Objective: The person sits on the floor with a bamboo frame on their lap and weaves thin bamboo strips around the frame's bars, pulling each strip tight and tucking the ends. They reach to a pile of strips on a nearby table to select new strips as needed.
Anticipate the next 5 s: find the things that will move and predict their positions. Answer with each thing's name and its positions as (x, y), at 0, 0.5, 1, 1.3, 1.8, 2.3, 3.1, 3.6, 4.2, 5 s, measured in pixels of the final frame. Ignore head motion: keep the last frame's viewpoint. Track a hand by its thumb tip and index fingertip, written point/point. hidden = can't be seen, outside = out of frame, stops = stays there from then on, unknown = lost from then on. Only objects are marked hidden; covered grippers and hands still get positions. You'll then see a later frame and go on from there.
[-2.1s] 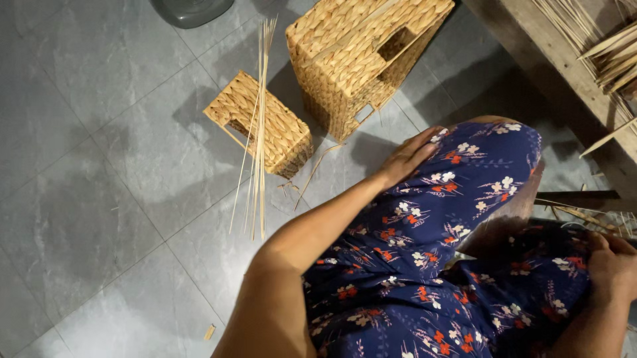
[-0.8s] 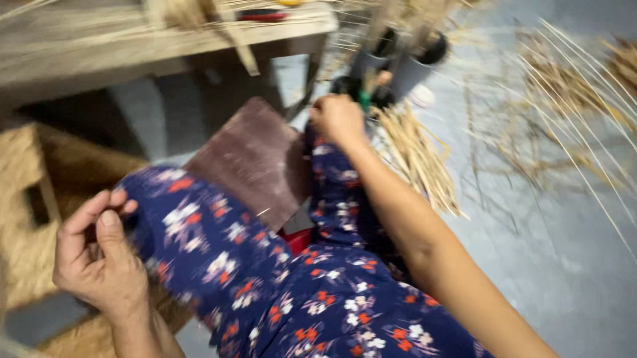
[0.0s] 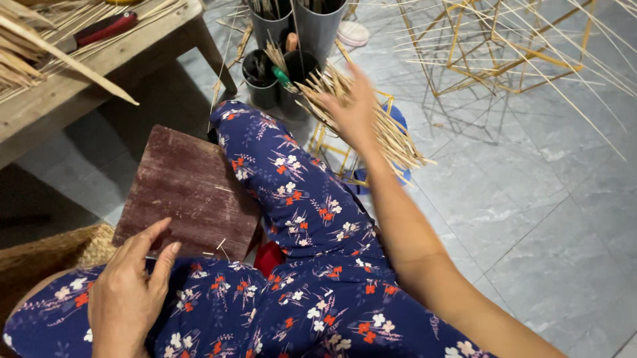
bundle of short dried brown strips: (370, 124) (370, 124) (350, 115) (346, 128) (369, 103) (255, 124) (105, 100) outside outside outside
left hand: (176, 245)/(162, 220) (178, 242)/(165, 219) (176, 241)/(164, 220) (175, 238)/(163, 218) (175, 237)/(164, 217) (207, 184)/(203, 154) (106, 101)/(78, 79) (93, 112)/(95, 102) (79, 123)/(76, 112) (69, 178)/(69, 170)
right hand: (320, 96)/(350, 63) (333, 140)/(359, 99) (346, 124)/(353, 107) (344, 129)/(346, 110) (366, 106)/(375, 96) (267, 162)/(260, 136) (137, 137)/(137, 133) outside (89, 9)/outside (374, 130)/(383, 127)

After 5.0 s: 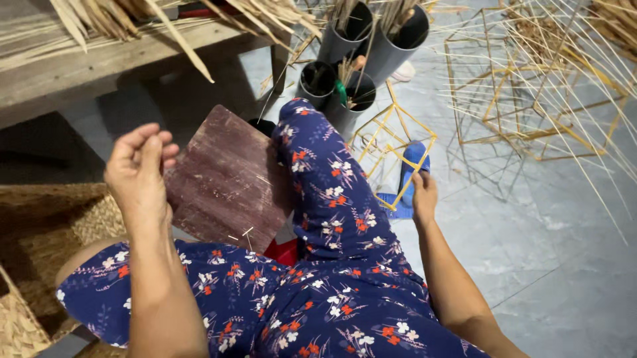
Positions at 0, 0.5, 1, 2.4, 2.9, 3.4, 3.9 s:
yellow rectangular basket frame: (392, 147) (438, 152) (497, 182) (140, 178) (168, 156) (185, 156) (204, 142)
dark reddish-brown wooden stool: (227, 179) (227, 179) (223, 180) (200, 177) (196, 172) stops
left hand: (155, 136)/(155, 128) (162, 169)/(159, 161) (279, 216)/(263, 182) (254, 197)/(212, 180) (216, 237)/(205, 228) (160, 236)/(142, 232) (157, 226)/(148, 218)
right hand: (415, 164)/(423, 164) (461, 145)/(456, 155) (583, 165)/(570, 168) (100, 207)/(112, 205) (99, 194)/(99, 195) (121, 217)/(115, 211) (253, 87)/(249, 75)

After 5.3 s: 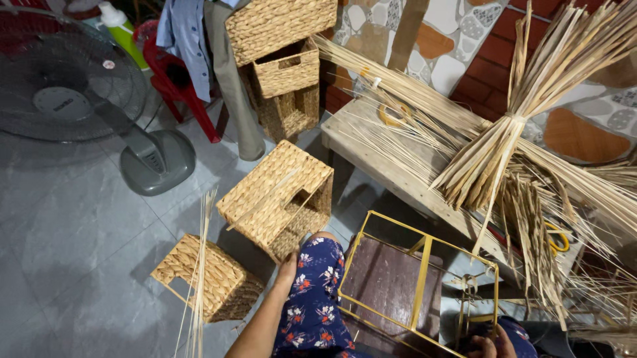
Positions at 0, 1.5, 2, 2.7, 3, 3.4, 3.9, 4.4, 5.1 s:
bundle of thin pale bamboo sticks: (200, 278) (200, 278) (200, 278) (200, 278) (197, 276) (195, 286) (165, 239) (338, 225) (423, 272)
left hand: (300, 242)/(299, 244) (301, 257)/(315, 261) (294, 265)/(302, 278) (210, 258)/(211, 248) (208, 290)/(180, 287) (196, 287)/(177, 289) (174, 257)/(181, 254) (332, 261)/(339, 263) (393, 311)/(396, 317)
right hand: (485, 323)/(496, 302) (488, 343)/(500, 330) (490, 353)/(504, 339) (499, 356)/(507, 338) outside/(510, 345) outside/(503, 346) outside/(518, 351) (459, 333)/(453, 319) (437, 300)/(433, 292)

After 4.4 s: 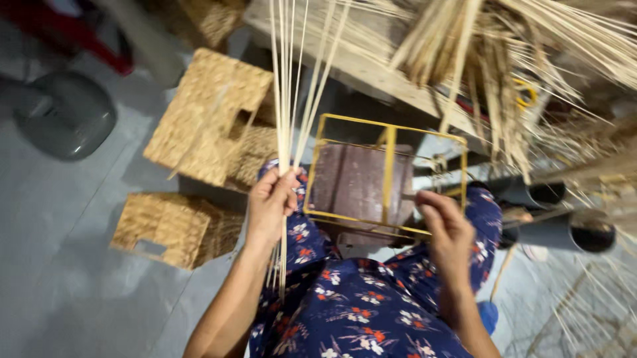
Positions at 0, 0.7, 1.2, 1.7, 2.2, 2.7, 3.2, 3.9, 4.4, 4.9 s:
bundle of thin pale bamboo sticks: (286, 134) (385, 162) (383, 165) (385, 166) (397, 153) (282, 130) (164, 102) (164, 133) (296, 101) (371, 155)
long flat dried strip: (201, 127) (201, 127) (201, 127) (201, 127) (201, 127) (201, 127) (201, 127) (263, 148) (314, 166) (430, 194)
single thin bamboo stick: hidden hidden hidden (427, 166) (427, 138) (418, 190) (537, 241) (631, 330) hidden hidden
left hand: (290, 175)/(298, 175) (362, 207)/(366, 211) (359, 211)/(361, 220) (361, 216)/(364, 220) (365, 209)/(369, 216) (284, 161)/(292, 157) (192, 134)/(178, 135) (168, 149)/(163, 152) (302, 187)/(299, 177) (353, 201)/(358, 208)
right hand: (428, 210)/(421, 198) (403, 186)/(399, 179) (409, 184)/(403, 181) (405, 188)/(402, 190) (406, 189)/(399, 189) (533, 187)/(520, 197) (609, 248)/(599, 244) outside (564, 278)/(564, 258) (413, 210)/(404, 211)

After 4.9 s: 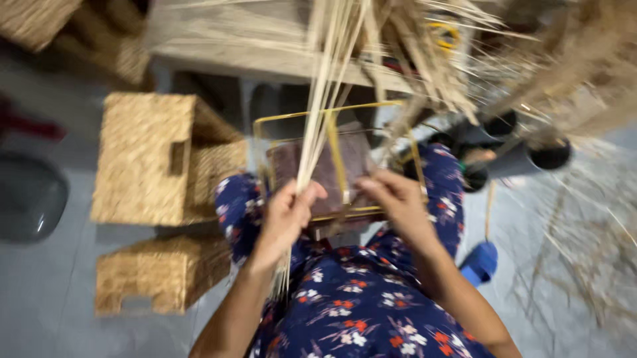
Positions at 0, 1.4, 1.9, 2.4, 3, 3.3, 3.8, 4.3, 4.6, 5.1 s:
bundle of thin pale bamboo sticks: (314, 144) (149, 169) stops
long flat dried strip: (378, 164) (286, 203) (83, 280) (145, 210) (388, 106) (441, 29) hidden hidden hidden hidden
single thin bamboo stick: hidden (299, 204) hidden hidden (517, 125) (487, 135) (480, 114) hidden hidden hidden
short flexible dried strip: hidden hidden hidden hidden hidden hidden hidden hidden (427, 51) (457, 19)
left hand: (312, 193)/(319, 198) (289, 198)/(301, 192) (95, 270)/(103, 274) (155, 212)/(161, 208) (390, 131)/(389, 138) (443, 33)/(425, 12) (282, 180)/(286, 170) (253, 214)/(256, 207) (254, 210)/(257, 204) (256, 207)/(258, 200)
right hand: (367, 184)/(360, 188) (308, 209)/(304, 218) (509, 145)/(479, 152) (510, 161)/(490, 178) (496, 208)/(472, 206) (479, 211)/(454, 212) (475, 184)/(453, 199) (435, 58)/(431, 61) (419, 68)/(429, 65) (443, 58)/(455, 53)

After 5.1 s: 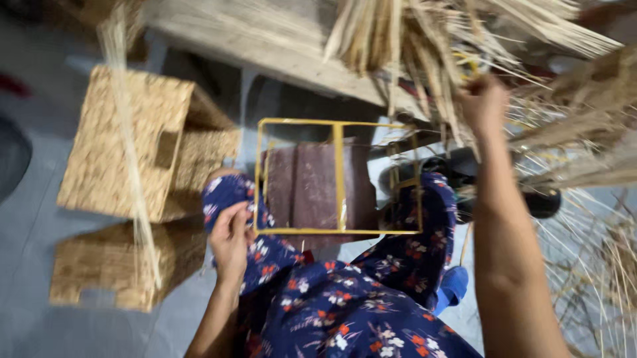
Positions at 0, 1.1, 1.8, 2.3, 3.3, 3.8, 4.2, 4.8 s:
single thin bamboo stick: hidden (311, 238) (287, 236) (271, 233) (309, 161) (277, 252) (265, 237) (295, 238)
short flexible dried strip: (478, 55) (311, 243) (302, 247) (299, 258) (269, 191) (269, 204) (283, 215) (286, 258)
left hand: (242, 213)/(245, 205) (255, 225)/(259, 211) (252, 224)/(255, 226) (251, 244)/(253, 234) (261, 238)/(259, 228) (265, 235)/(265, 228) (265, 232)/(267, 226) (259, 233)/(264, 228)
right hand: (457, 90)/(469, 88) (359, 268)/(358, 262) (345, 269)/(342, 265) (337, 281)/(330, 281) (298, 166)/(288, 170) (298, 258)/(292, 231) (272, 244)/(271, 231) (287, 249)/(287, 257)

